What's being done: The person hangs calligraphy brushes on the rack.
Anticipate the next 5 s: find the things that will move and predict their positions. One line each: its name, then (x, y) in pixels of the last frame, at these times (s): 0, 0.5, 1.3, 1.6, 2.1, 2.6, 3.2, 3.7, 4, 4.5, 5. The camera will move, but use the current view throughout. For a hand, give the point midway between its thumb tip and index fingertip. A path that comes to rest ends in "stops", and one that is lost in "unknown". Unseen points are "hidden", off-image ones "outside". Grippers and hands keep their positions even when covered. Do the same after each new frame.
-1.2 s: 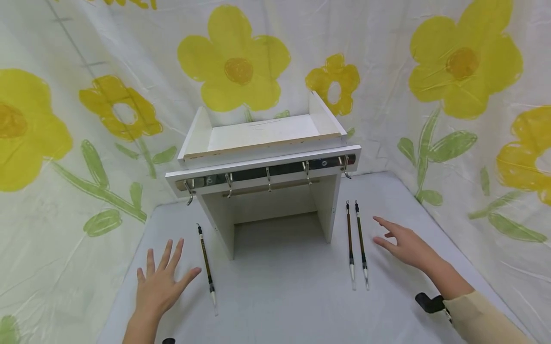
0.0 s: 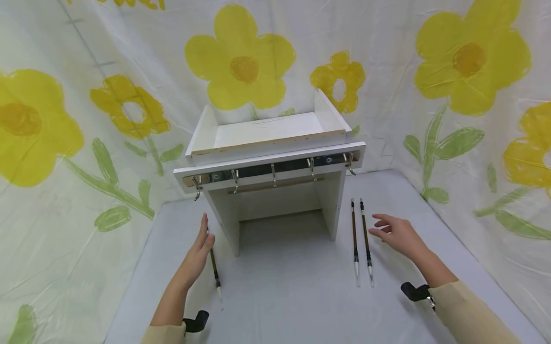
brown calligraphy brush: (366, 241) (366, 241) (366, 241) (366, 241) (366, 241) (364, 241) (368, 244) (364, 238) (364, 235) (363, 227) (365, 218)
left hand: (206, 223) (208, 213) (215, 212) stops
right hand: (367, 224) (365, 225) (363, 225) (362, 225) (360, 226) (358, 226) (366, 226) (359, 226) (359, 222) (358, 211) (361, 204)

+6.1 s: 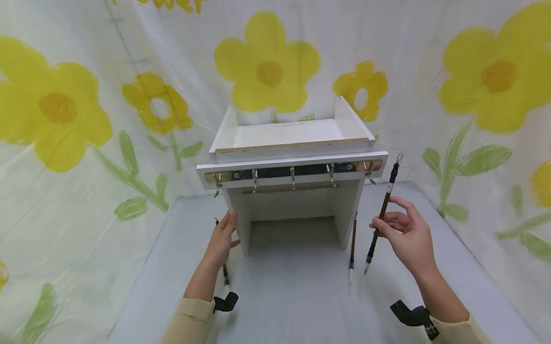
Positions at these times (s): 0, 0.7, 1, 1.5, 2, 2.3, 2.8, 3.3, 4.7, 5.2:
brown calligraphy brush: (381, 216) (371, 220) (362, 222) (348, 231) (341, 240) (338, 241) (335, 239) (332, 234) (329, 220) (329, 220)
right hand: (376, 210) (366, 216) (357, 220) (343, 228) (335, 236) (332, 239) (329, 236) (325, 231) (347, 221) (358, 220)

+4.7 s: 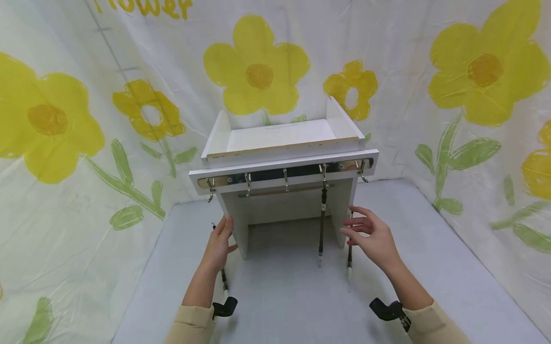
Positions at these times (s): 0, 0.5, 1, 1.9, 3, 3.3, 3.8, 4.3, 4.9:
brown calligraphy brush: (350, 247) (350, 247) (350, 247) (350, 247) (358, 250) (361, 247) (360, 243) (361, 235) (364, 228)
right hand: (342, 220) (353, 219) (357, 217) (353, 229) (355, 234) (355, 234) (353, 231) (353, 222) (357, 216)

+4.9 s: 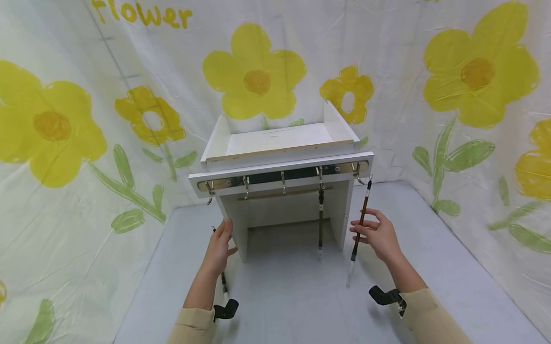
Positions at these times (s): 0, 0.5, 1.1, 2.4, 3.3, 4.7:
brown calligraphy brush: (360, 228) (363, 223) (366, 221) (327, 231) (303, 242) (294, 234)
right hand: (355, 218) (357, 213) (360, 213) (320, 237) (296, 247) (287, 237)

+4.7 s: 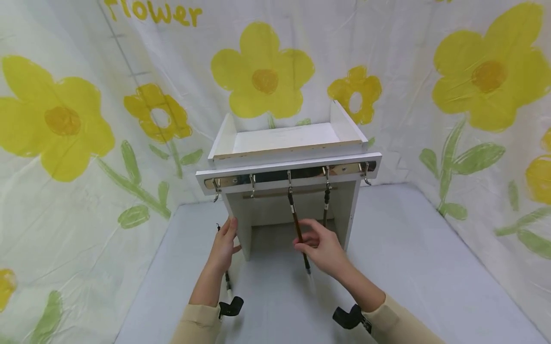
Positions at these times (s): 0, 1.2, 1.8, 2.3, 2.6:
brown calligraphy brush: (300, 233) (292, 223) stops
right hand: (292, 236) (298, 225) (332, 220) (361, 199) (354, 195)

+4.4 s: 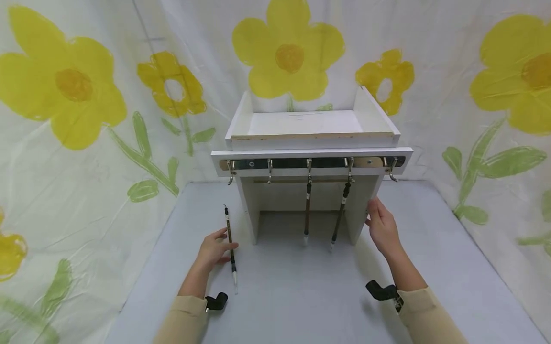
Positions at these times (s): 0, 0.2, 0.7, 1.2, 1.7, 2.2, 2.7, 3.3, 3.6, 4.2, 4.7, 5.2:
brown calligraphy brush: (232, 247) (233, 245) (228, 248) (227, 246) (226, 236) (221, 224) (219, 215) (225, 211) (241, 215) (260, 227) (263, 231) (263, 232)
left hand: (228, 237) (228, 238) (222, 238) (221, 243) (222, 231) (218, 222) (218, 216) (227, 220) (242, 226) (257, 232) (260, 238) (260, 238)

